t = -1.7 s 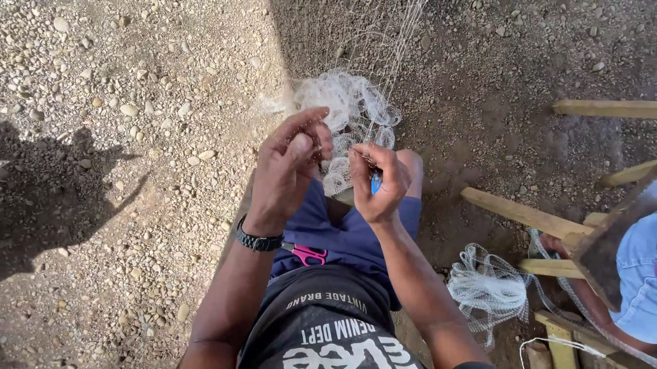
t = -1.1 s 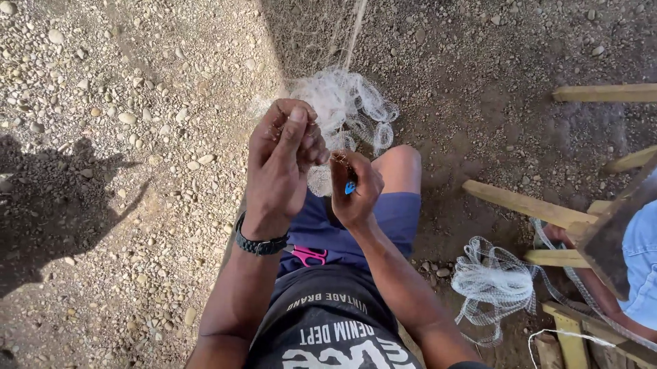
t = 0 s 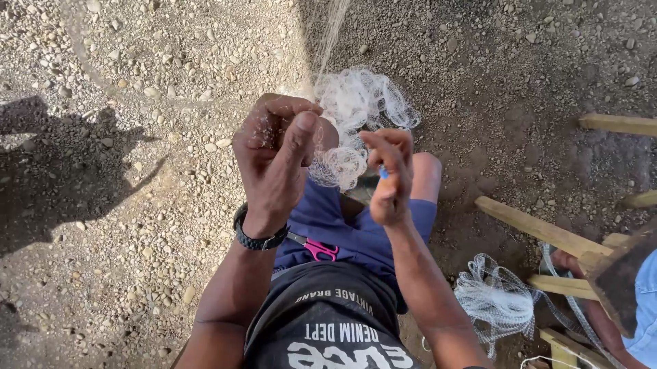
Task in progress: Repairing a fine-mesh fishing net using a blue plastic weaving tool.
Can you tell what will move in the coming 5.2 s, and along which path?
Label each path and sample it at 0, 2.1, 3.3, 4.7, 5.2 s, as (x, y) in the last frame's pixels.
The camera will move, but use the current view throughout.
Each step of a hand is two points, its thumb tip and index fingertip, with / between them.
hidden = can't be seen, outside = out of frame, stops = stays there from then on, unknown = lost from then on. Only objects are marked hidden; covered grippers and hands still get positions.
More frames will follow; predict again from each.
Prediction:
blue plastic netting needle: (384, 173) outside (415, 172) hidden hidden
white fine-mesh fishing net: (344, 118) (323, 126) (353, 112) (339, 114) (338, 112)
left hand: (313, 116)/(318, 109) (330, 154)/(328, 141) (371, 146)/(383, 150) (343, 152)/(349, 135) (340, 143)/(341, 134)
right hand: (387, 189)/(357, 137) (624, 205)/(591, 178) (426, 197)/(437, 134) unknown

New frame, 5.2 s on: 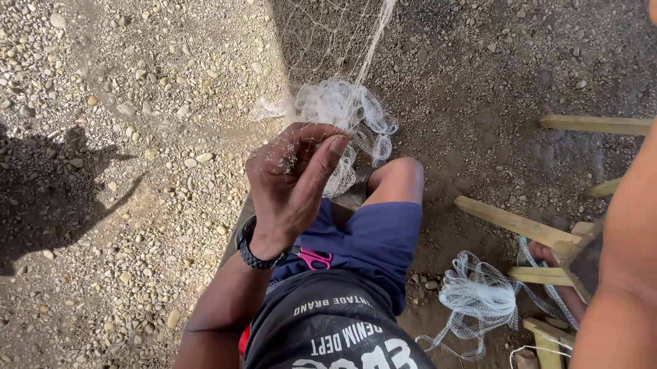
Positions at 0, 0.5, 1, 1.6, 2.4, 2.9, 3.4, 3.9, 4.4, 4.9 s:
blue plastic netting needle: hidden hidden (528, 143) outside (345, 131) (377, 210) (498, 201) (551, 302) (481, 297) (472, 273)
white fine-mesh fishing net: (337, 115) (330, 118) (330, 117) (361, 121) (330, 125) (343, 117) (347, 125) (355, 123) (375, 127) (359, 126)
left hand: (341, 144)/(340, 136) (335, 151)/(332, 150) (316, 137)/(321, 123) (352, 171)/(339, 130) (317, 130)/(328, 131) (347, 138)/(354, 126) (353, 162)/(351, 142) (362, 165)/(360, 151) (379, 168)/(385, 163) (373, 164)/(371, 154)

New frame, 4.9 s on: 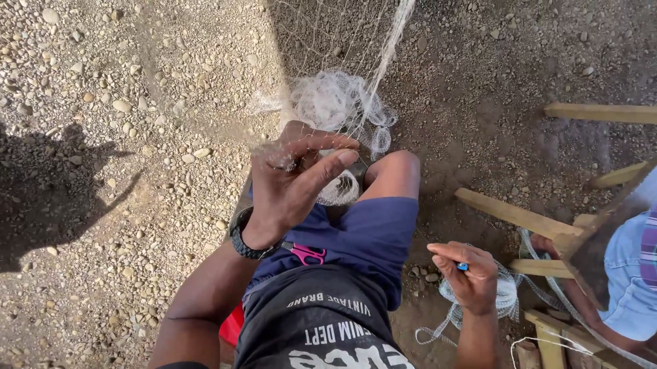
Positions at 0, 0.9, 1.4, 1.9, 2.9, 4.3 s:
blue plastic netting needle: (463, 266) (310, 95) (328, 91) (330, 95) (467, 136) (386, 119)
white fine-mesh fishing net: (337, 117) (285, 117) (285, 110) (290, 112) (288, 116) (337, 104)
left hand: (351, 157)/(350, 146) (278, 149)/(292, 145) (292, 138)/(291, 126) (303, 141)/(302, 129) (302, 142)/(308, 130) (328, 124)/(349, 130)
right hand: (437, 259)/(431, 245) (319, 97)/(319, 89) (337, 93)/(331, 87) (337, 98)/(333, 94) (503, 171)/(482, 129) (398, 119)/(379, 111)

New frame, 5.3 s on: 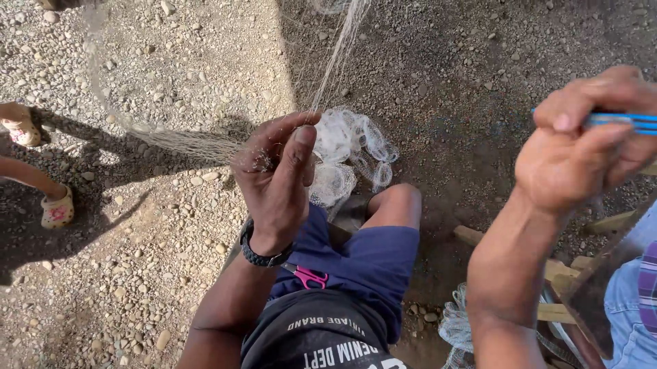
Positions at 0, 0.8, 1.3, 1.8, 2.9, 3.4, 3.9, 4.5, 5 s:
blue plastic netting needle: (621, 122) (434, 280) (409, 292) (390, 293) (385, 286) (385, 319) (330, 289) (388, 145) (368, 167)
white fine-mesh fishing net: (334, 138) (350, 129) (352, 133) (354, 138) (354, 142) (350, 147) (360, 135) (344, 130) (339, 129)
left hand: (307, 135)/(314, 119) (330, 148)/(340, 144) (343, 158)/(354, 158) (348, 166)/(358, 163) (358, 179)/(360, 161) (342, 177)/(360, 174) (366, 164)/(369, 153) (361, 160)/(366, 153) (369, 160)/(369, 153)
right hand: (611, 130)/(591, 96) (407, 253)/(401, 242) (384, 270)/(380, 259) (366, 272)/(362, 262) (367, 266)/(357, 254) (360, 291)/(349, 278) (337, 305)/(321, 259) (399, 132)/(396, 120) (387, 200)/(370, 138)

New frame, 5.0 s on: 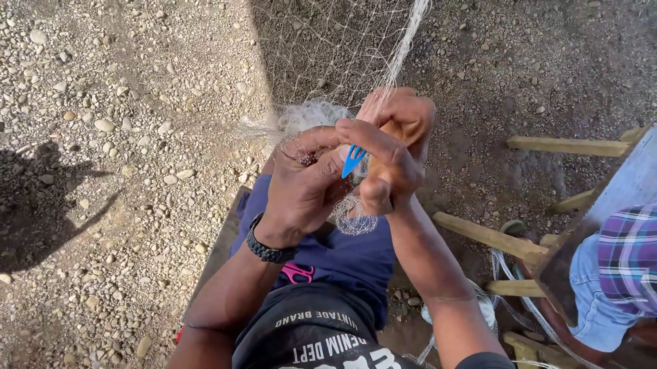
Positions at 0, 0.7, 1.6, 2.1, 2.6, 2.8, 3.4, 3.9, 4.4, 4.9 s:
blue plastic netting needle: (355, 158) (530, 218) (394, 119) (406, 152) (363, 150) (438, 165) (466, 247) (482, 293) (422, 302) (415, 181)
white fine-mesh fishing net: (323, 120) (326, 116) (329, 119) (330, 120) (322, 121) (325, 121) (325, 117) (332, 120) (332, 134) (326, 136)
left hand: (354, 151)/(354, 143) (352, 138)/(356, 119) (335, 145)/(346, 135) (336, 147)/(348, 136) (341, 148)/(355, 133) (345, 149)/(357, 135) (336, 148)/(347, 133) (344, 150)/(355, 146) (330, 171)/(352, 166) (331, 161)/(345, 138)
right hand: (375, 190)/(356, 128) (582, 275)/(573, 238) (387, 121)/(375, 114) (435, 170)/(391, 113) (380, 141)/(392, 130) (445, 177)/(414, 134) (600, 223)/(585, 174) (456, 257)/(437, 249) (402, 281)/(387, 268) (428, 178)/(404, 156)

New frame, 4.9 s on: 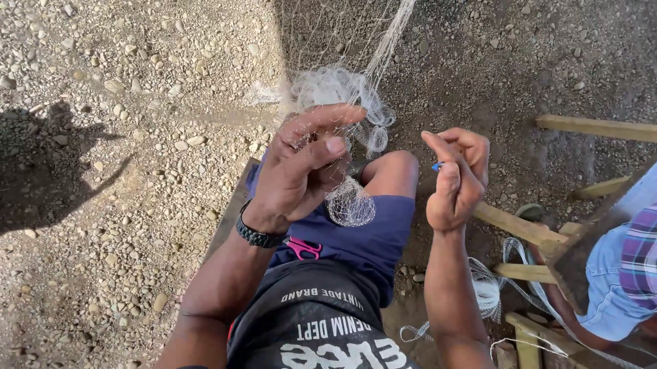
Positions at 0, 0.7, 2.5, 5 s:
blue plastic netting needle: (437, 166) (373, 139) (625, 198) hidden
left hand: (343, 142)/(361, 116) (350, 162)/(363, 130) (347, 156)/(346, 139) (337, 169)/(322, 142)
right hand: (452, 165)/(427, 136) (387, 135)/(397, 126) outside/(644, 196) unknown

